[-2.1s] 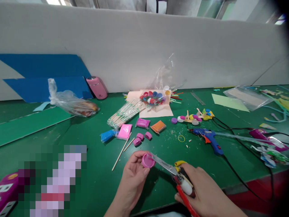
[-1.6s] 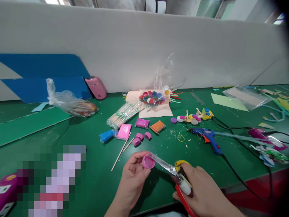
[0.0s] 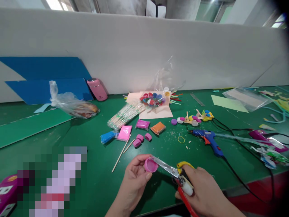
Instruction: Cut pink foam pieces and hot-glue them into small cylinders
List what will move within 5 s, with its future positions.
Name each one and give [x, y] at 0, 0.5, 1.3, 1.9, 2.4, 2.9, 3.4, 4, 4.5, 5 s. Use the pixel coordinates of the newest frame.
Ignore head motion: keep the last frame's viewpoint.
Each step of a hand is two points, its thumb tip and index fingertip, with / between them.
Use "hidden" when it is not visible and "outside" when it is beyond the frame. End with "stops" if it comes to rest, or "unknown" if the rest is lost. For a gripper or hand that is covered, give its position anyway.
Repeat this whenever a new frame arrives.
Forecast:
left hand: [151, 172]/[149, 157] [151, 172]/[149, 158] [152, 171]/[151, 158] [151, 170]/[152, 160] [151, 171]/[153, 164] [149, 169]/[154, 167] [149, 162]/[153, 157] [151, 165]/[155, 158] [151, 166]/[156, 159] [151, 161]/[153, 152]

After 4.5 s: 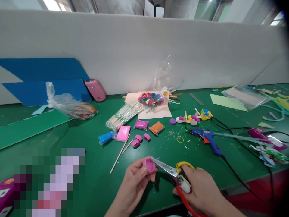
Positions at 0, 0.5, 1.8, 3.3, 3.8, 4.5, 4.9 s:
pink bottle cap: [149, 165] [148, 161] [149, 163] [147, 159] [146, 160] [147, 157] [147, 159]
left hand: [148, 167]/[154, 160] [148, 161]/[151, 153] [149, 161]/[155, 163] [146, 158]/[150, 155] [145, 158]/[151, 157] [145, 157]/[149, 151] [147, 158]/[153, 158]

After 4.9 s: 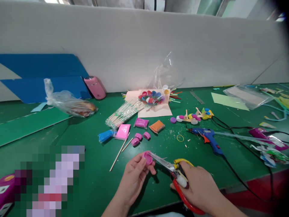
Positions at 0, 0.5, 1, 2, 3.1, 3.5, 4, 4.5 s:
left hand: [147, 157]/[152, 157] [146, 158]/[152, 158] [148, 157]/[152, 154] [150, 160]/[149, 151] [150, 163]/[151, 153] [150, 163]/[152, 154] [150, 165]/[154, 157] [149, 165]/[153, 157]

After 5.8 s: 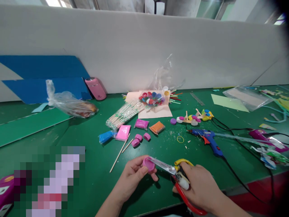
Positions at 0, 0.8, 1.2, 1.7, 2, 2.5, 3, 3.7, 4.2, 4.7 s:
red and yellow handled scissors: [176, 172] [176, 173] [176, 174] [176, 171] [176, 172] [177, 172] [180, 158] [176, 170] [177, 158] [178, 151]
pink bottle cap: [149, 164] [149, 166] [149, 168] [148, 163] [149, 165] [149, 170] [147, 168] [143, 163] [143, 161] [144, 158]
left hand: [149, 166]/[155, 165] [149, 168]/[156, 167] [148, 169]/[156, 174] [147, 161]/[153, 160] [146, 163]/[154, 163] [147, 168]/[155, 167] [145, 162]/[155, 169] [140, 155]/[152, 167] [142, 157]/[149, 162] [146, 162]/[147, 155]
right hand: [175, 187]/[182, 176] [174, 187]/[182, 176] [174, 187]/[181, 177] [175, 184]/[182, 175] [174, 185]/[182, 175] [175, 187]/[182, 176] [177, 169]/[186, 165] [176, 185]/[182, 177] [178, 166]/[183, 163] [184, 159]/[186, 153]

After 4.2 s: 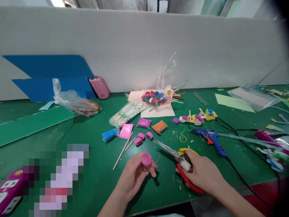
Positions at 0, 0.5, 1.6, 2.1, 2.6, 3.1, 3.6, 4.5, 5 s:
red and yellow handled scissors: [179, 157] [181, 151] [185, 151] [173, 149] [175, 143] [180, 168] [179, 180] [178, 180] [179, 182]
pink bottle cap: [139, 142] [139, 142] [137, 142] [157, 172] [162, 170] [147, 159] stops
left hand: [145, 155]/[152, 161] [149, 160]/[150, 153] [136, 145]/[136, 146] [164, 170]/[160, 179] [165, 177]/[165, 159] [152, 166]/[149, 152] [148, 164]/[150, 150] [149, 163]/[151, 149] [149, 163]/[154, 150]
right hand: [181, 165]/[186, 163] [187, 158]/[188, 153] [189, 160]/[189, 152] [161, 170]/[164, 160] [165, 161]/[165, 156] [185, 187]/[183, 176] [193, 207]/[184, 192] [190, 205]/[187, 199] [186, 207]/[190, 200]

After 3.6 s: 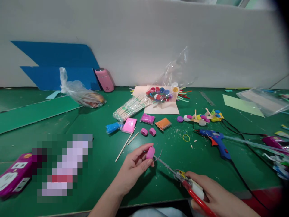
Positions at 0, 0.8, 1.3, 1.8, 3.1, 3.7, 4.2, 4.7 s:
left hand: [152, 159]/[153, 145] [152, 158]/[155, 144] [152, 158]/[157, 146] [154, 157]/[161, 149] [158, 157]/[155, 145] [157, 156]/[156, 143] [154, 159]/[159, 145] [156, 156]/[155, 144]
right hand: [193, 204]/[184, 189] [190, 202]/[188, 196] [186, 204]/[191, 198] [179, 196]/[184, 195] unknown

